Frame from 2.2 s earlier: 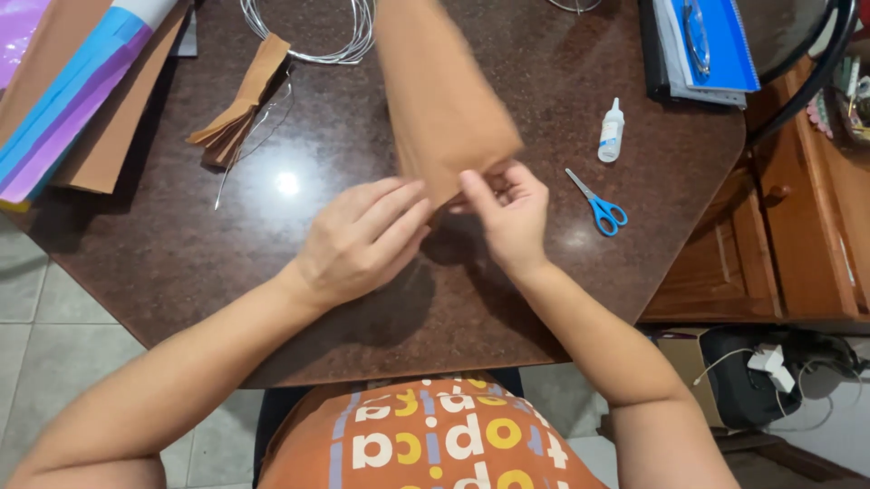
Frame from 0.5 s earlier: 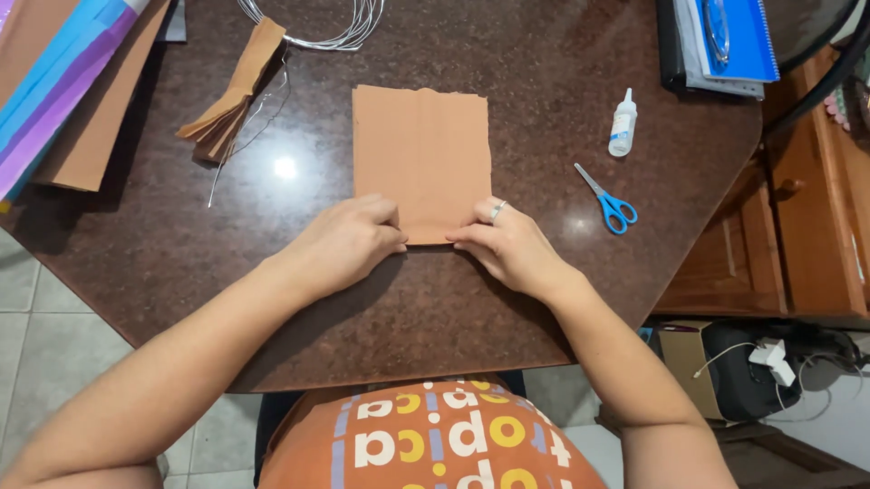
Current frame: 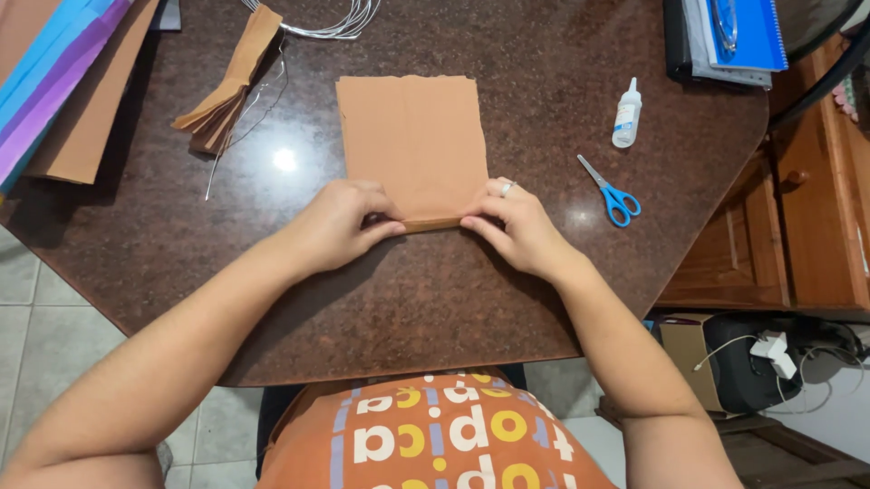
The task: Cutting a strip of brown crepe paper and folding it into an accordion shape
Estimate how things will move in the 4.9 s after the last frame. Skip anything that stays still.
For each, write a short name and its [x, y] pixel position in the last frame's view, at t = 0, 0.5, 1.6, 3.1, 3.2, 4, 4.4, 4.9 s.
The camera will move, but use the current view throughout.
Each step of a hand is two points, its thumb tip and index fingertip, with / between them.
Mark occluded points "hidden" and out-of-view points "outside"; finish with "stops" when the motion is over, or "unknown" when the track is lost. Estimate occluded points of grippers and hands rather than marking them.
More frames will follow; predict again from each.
brown crepe paper sheet stack: [415, 153] [412, 149] [412, 154] [404, 131] stops
left hand: [403, 230]/[399, 225] [387, 212]/[383, 209] [355, 254]/[371, 228] [412, 198]/[402, 210] [413, 199]/[401, 211] [383, 190]/[379, 186] [377, 188]/[372, 184] [374, 192]/[371, 187]
right hand: [462, 220]/[461, 219] [462, 204]/[466, 205] [497, 239]/[472, 211] [432, 200]/[436, 199] [441, 204]/[444, 204] [449, 184]/[449, 180] stops

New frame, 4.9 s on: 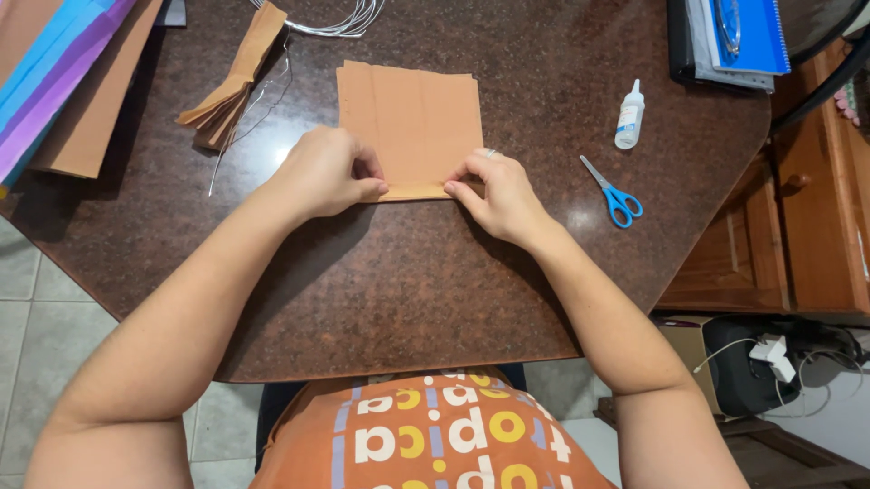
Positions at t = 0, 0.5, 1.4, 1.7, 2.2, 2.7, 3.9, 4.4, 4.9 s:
left hand: [378, 189]/[375, 185] [414, 223]/[428, 191] [366, 190]/[371, 181] [365, 206]/[366, 197] [390, 198]/[391, 185] [402, 180]/[426, 181] [390, 195]/[390, 187] [381, 183]/[379, 178] [377, 188]/[374, 182]
right hand: [450, 188]/[453, 183] [444, 216]/[433, 188] [409, 200]/[412, 193] [410, 200]/[409, 190] [414, 185]/[418, 187] [441, 167]/[439, 160] [435, 193]/[435, 185] [438, 180]/[442, 174] [439, 184]/[445, 181]

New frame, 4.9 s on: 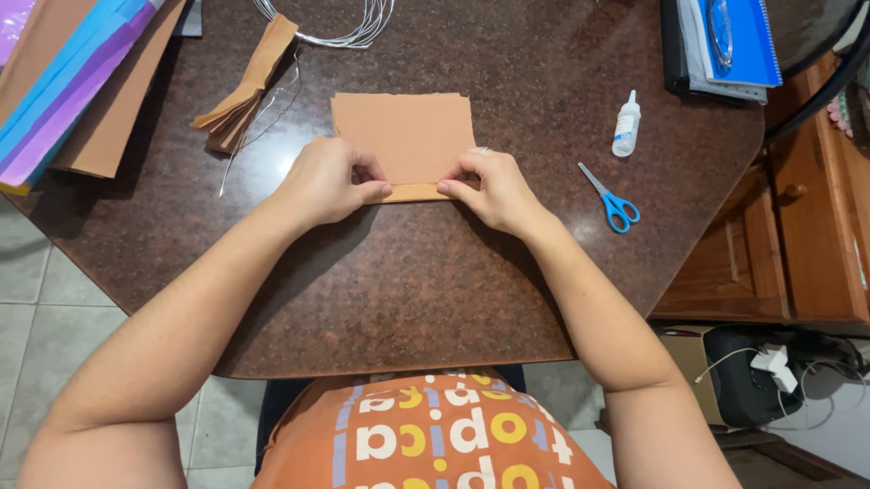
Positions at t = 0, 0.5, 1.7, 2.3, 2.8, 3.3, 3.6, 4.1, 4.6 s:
brown crepe paper sheet stack: [405, 147] [406, 146] [457, 70] [410, 129] [421, 145] [421, 157] [422, 157] [421, 155] [420, 165]
left hand: [382, 191]/[379, 185] [395, 230]/[418, 191] [450, 163]/[460, 140] [405, 183]/[407, 183] [406, 190]/[402, 193] [399, 188]/[397, 187] [395, 191]/[395, 187] [422, 230]/[438, 195] [389, 219]/[415, 198]
right hand: [442, 187]/[447, 184] [442, 233]/[425, 189] [452, 145]/[454, 146] [433, 190]/[431, 164] [455, 190]/[457, 189] [461, 188]/[457, 183] [457, 188]/[456, 184] [452, 225]/[441, 190] [451, 225]/[464, 182]

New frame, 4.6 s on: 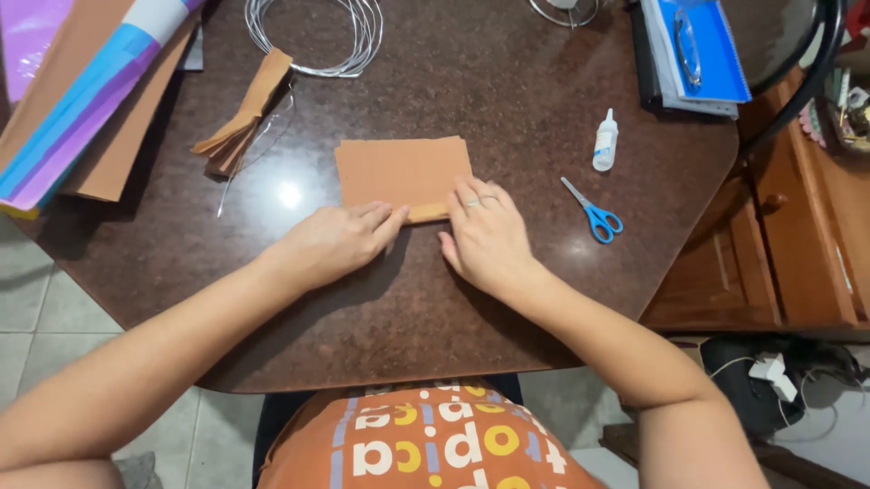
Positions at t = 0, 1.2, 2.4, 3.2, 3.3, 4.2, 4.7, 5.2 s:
brown crepe paper sheet stack: [406, 179] [398, 174] [405, 181] [406, 186] [403, 184] [388, 144] [406, 181] [402, 189]
left hand: [378, 230]/[403, 210] [402, 214]/[413, 213] [378, 205]/[378, 200] [360, 224]/[376, 205] [361, 221]/[374, 208] [390, 183]/[408, 162] [402, 217]/[400, 217] [406, 226]/[407, 222]
right hand: [439, 235]/[449, 194] [427, 216]/[426, 211] [441, 201]/[443, 198] [455, 231]/[447, 198] [423, 234]/[417, 202] [410, 187]/[403, 177] [422, 255]/[422, 248] [436, 216]/[429, 212]

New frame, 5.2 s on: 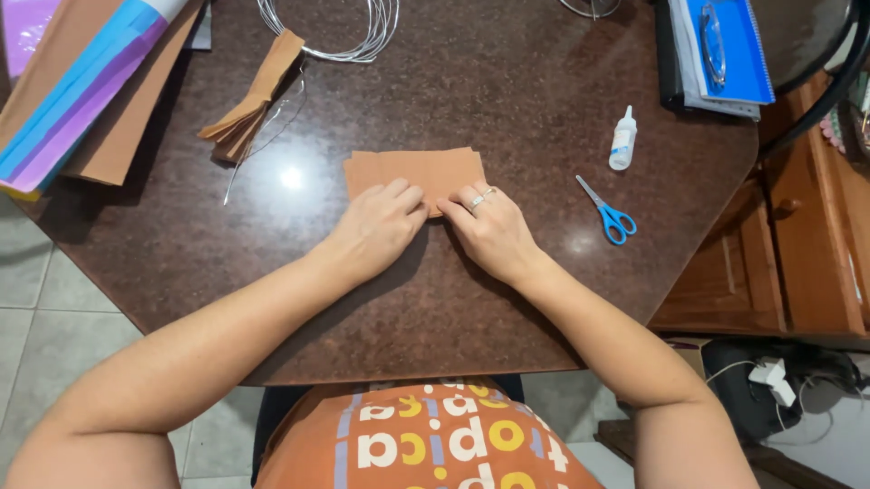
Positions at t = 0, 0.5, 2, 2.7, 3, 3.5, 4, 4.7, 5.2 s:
brown crepe paper sheet stack: [416, 181] [420, 184] [416, 179] [450, 188] [451, 225] [451, 250] [443, 272] [425, 276] [428, 265]
left hand: [418, 219]/[419, 215] [415, 231]/[408, 216] [417, 225]/[409, 219] [418, 204]/[420, 206] [417, 202]/[422, 207] [441, 228]/[445, 201] [440, 239]/[449, 237] [404, 241]/[406, 239] [378, 230]/[386, 227]
right hand: [450, 210]/[443, 206] [447, 219]/[448, 208] [469, 217]/[476, 214] [519, 189]/[534, 124] [500, 203]/[493, 187] [471, 211]/[476, 211] [463, 230]/[461, 190] [461, 236]/[460, 226] [468, 225]/[458, 227]

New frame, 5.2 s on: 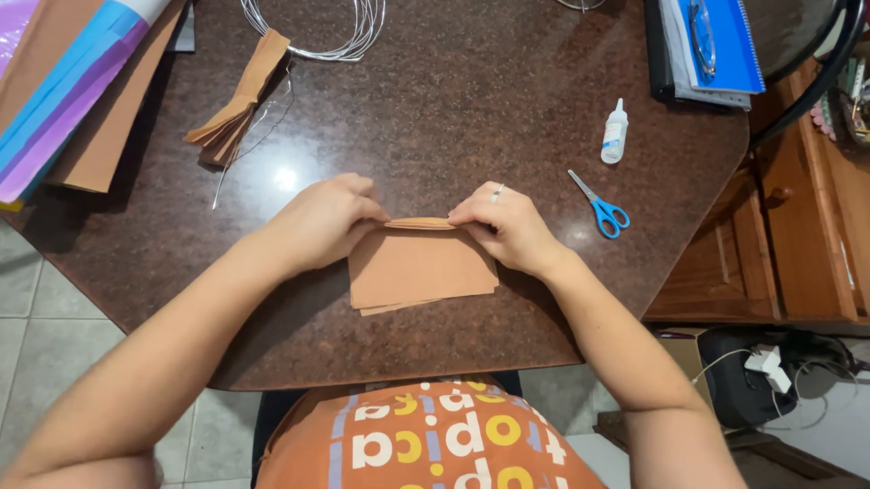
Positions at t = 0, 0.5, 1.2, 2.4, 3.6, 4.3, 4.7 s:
brown crepe paper sheet stack: [423, 264] [424, 264] [427, 240] [420, 206] [417, 204] [423, 193] [439, 149]
left hand: [371, 229]/[379, 226] [364, 265]/[379, 238] [426, 215]/[422, 208] [384, 225]/[381, 218] [377, 233]/[384, 220] [403, 221]/[392, 216] [432, 235]/[451, 221]
right hand: [462, 222]/[451, 224] [451, 239]/[463, 236] [456, 218]/[457, 202] [454, 222]/[454, 215] [465, 238]/[464, 229] [419, 224]/[419, 207] [440, 178]/[447, 182]

